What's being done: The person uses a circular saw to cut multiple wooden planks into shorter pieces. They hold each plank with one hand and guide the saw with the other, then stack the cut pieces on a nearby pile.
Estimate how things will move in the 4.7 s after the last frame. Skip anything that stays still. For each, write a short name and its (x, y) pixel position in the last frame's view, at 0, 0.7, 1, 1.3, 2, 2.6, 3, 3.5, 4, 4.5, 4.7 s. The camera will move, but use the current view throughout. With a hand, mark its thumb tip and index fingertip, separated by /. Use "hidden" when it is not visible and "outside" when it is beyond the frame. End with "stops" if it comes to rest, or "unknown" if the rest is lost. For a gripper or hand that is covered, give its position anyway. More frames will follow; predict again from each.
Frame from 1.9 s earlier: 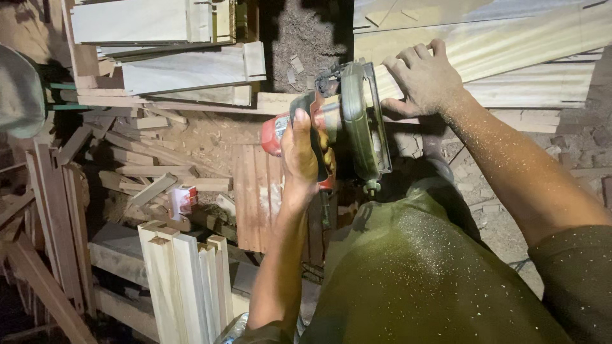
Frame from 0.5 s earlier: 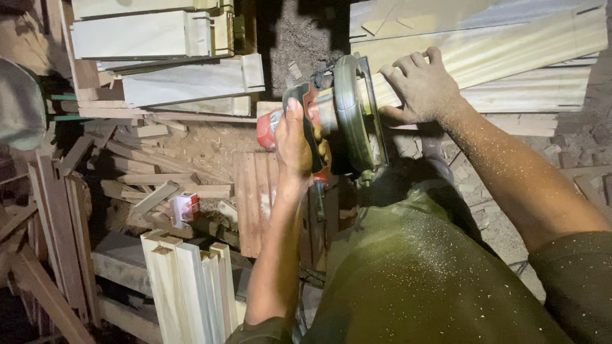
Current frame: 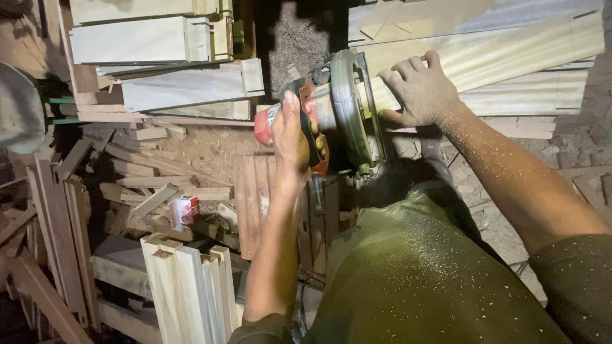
red and grey circular saw: (328, 114) (323, 98) (321, 95) (325, 131) (332, 139) (327, 110) (316, 103) (293, 180) (287, 204) (284, 210) (283, 209)
pale wooden plank: (475, 60) (473, 63) (470, 66) (469, 61) (473, 62) (472, 68) (468, 77) (466, 73) (467, 72) (475, 88) (483, 93)
left hand: (284, 93)/(305, 118) (280, 72)/(305, 95) (277, 66)/(303, 92) (284, 117)/(307, 133) (289, 125)/(313, 132) (282, 87)/(306, 103) (272, 81)/(299, 99) (241, 173)/(272, 164) (237, 208)/(261, 184) (235, 212)/(258, 191) (236, 211)/(258, 192)
right hand: (381, 114)/(386, 73) (383, 115)/(387, 73) (381, 115)/(386, 74) (380, 114)/(384, 70) (380, 116)/(386, 72) (380, 120)/(385, 78) (380, 122)/(384, 81) (361, 124)/(355, 100) (376, 130)/(354, 93) (431, 137)/(412, 92) (432, 125)/(416, 87)

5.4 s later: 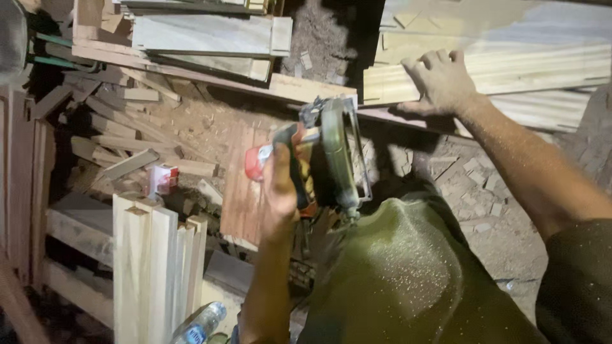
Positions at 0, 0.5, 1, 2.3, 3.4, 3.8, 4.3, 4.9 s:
red and grey circular saw: (315, 158) (350, 134) (363, 119) (370, 101) (370, 85) (371, 76) (366, 66) (353, 89)
pale wooden plank: (486, 75) (481, 74) (493, 69) (496, 69) (500, 70) stops
left hand: (279, 143)/(303, 146) (317, 116)/(336, 132) (328, 96)/(348, 119) (333, 76)/(351, 103) (331, 60)/(348, 90) (333, 49)/(346, 83) (330, 31)/(347, 63) (314, 60)/(335, 75)

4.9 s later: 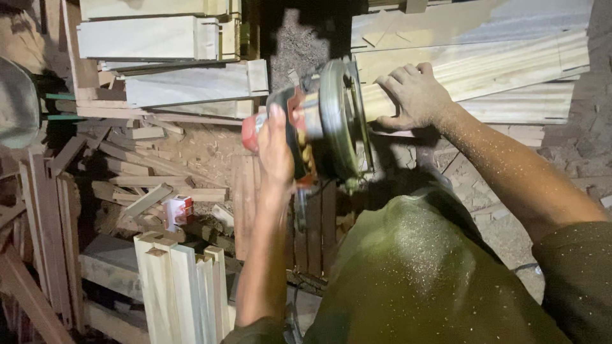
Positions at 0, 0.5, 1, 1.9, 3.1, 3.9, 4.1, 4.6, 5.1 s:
red and grey circular saw: (316, 124) (254, 200) (297, 203) (308, 196) (335, 154) (341, 138) (341, 136) (340, 132) (340, 128)
pale wooden plank: (466, 76) (425, 43) (436, 106) (421, 84) (461, 68) (465, 65) stops
left hand: (271, 107)/(297, 113) (218, 189)/(239, 173) (258, 189)/(281, 193) (270, 176)/(291, 179) (298, 142)/(323, 149) (302, 125)/(323, 139) (303, 123)/(322, 137) (302, 120)/(323, 133) (303, 114)/(324, 127)
right hand: (382, 122)/(384, 79) (403, 112)/(412, 64) (403, 117)/(416, 76) (392, 109)/(400, 68) (379, 116)/(384, 70) stops

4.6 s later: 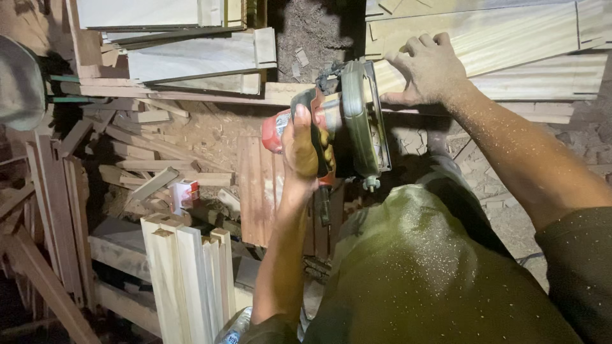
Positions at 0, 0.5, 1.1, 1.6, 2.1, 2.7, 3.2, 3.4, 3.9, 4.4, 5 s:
red and grey circular saw: (337, 123) (337, 119) (335, 113) (335, 107) (335, 99) (333, 88) (312, 122) (313, 153) (291, 184) (286, 188) (290, 194)
pale wooden plank: (479, 47) (480, 47) (480, 49) (480, 50) (483, 52) (489, 56) (449, 71) (445, 72) (455, 64) (462, 72) (476, 76)
left hand: (295, 110)/(318, 125) (295, 104)/(320, 118) (294, 96)/(317, 119) (291, 88)/(315, 109) (291, 77)/(312, 108) (295, 59)/(318, 85) (276, 90)/(297, 113) (271, 126)/(295, 145) (251, 172)/(276, 177) (241, 181)/(270, 180) (252, 184)/(273, 168)
right hand: (384, 107)/(391, 57) (386, 106)/(392, 58) (387, 107)/(392, 60) (387, 105)/(391, 60) (387, 109)/(394, 63) (393, 111)/(397, 66) (396, 110)/(400, 67) (397, 112)/(395, 65) (361, 76)/(378, 67) (373, 138)/(359, 100) (415, 93)/(412, 64)

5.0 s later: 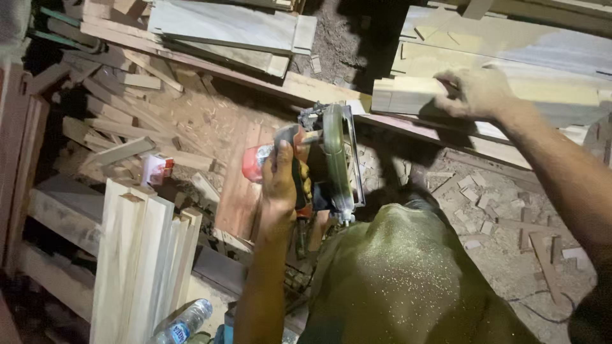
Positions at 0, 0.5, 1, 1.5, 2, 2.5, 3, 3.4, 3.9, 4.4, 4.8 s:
red and grey circular saw: (314, 162) (343, 152) (358, 134) (362, 122) (364, 114) (366, 106) (366, 98) (366, 92) (369, 79) (362, 61) (323, 123)
pale wooden plank: (492, 100) (484, 90) (484, 89) (490, 85) (493, 83) (495, 82) (496, 81) (496, 80) (496, 81) (492, 79) (487, 85)
left hand: (282, 141)/(301, 134) (313, 135)/(333, 133) (332, 112)/(350, 125) (331, 99)/(346, 119) (335, 91)/(350, 110) (335, 83)/(349, 106) (336, 74)/(347, 100) (336, 67)/(349, 93) (336, 51)/(347, 86) (331, 27)/(346, 61) (289, 106)/(313, 102)
right hand: (435, 105)/(436, 80) (395, 112)/(405, 75) (396, 116)/(407, 77) (397, 115)/(409, 77) (398, 114)/(410, 76) (399, 114)/(410, 77) (402, 115)/(409, 77) (402, 116)/(409, 78) (401, 118)/(411, 81) (401, 116)/(410, 81) (395, 111)/(400, 75)

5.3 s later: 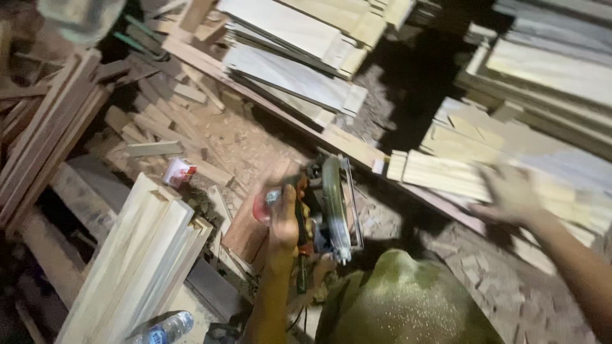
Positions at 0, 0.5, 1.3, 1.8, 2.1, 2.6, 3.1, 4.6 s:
red and grey circular saw: (314, 208) (315, 231) (318, 232) (317, 234) (316, 234) (333, 216) (344, 224) (403, 216)
pale wooden plank: (483, 186) (438, 164) (330, 90) (282, 75) (266, 66) (269, 72) stops
pale wooden plank: hidden hidden hidden hidden hidden hidden outside (526, 199)
left hand: (284, 185)/(299, 188) (288, 213)/(304, 223) (285, 222)/(298, 220) (282, 233)/(296, 231) (280, 232)/(293, 235) (289, 207)/(305, 208) (306, 211)/(324, 208) (380, 189)/(388, 207)
right hand: (466, 208)/(475, 164) (463, 194)/(475, 155) (369, 147)/(352, 119) (329, 110)/(313, 105) (300, 108)/(287, 93) (502, 50)/(521, 20) outside (432, 198)/(452, 166)

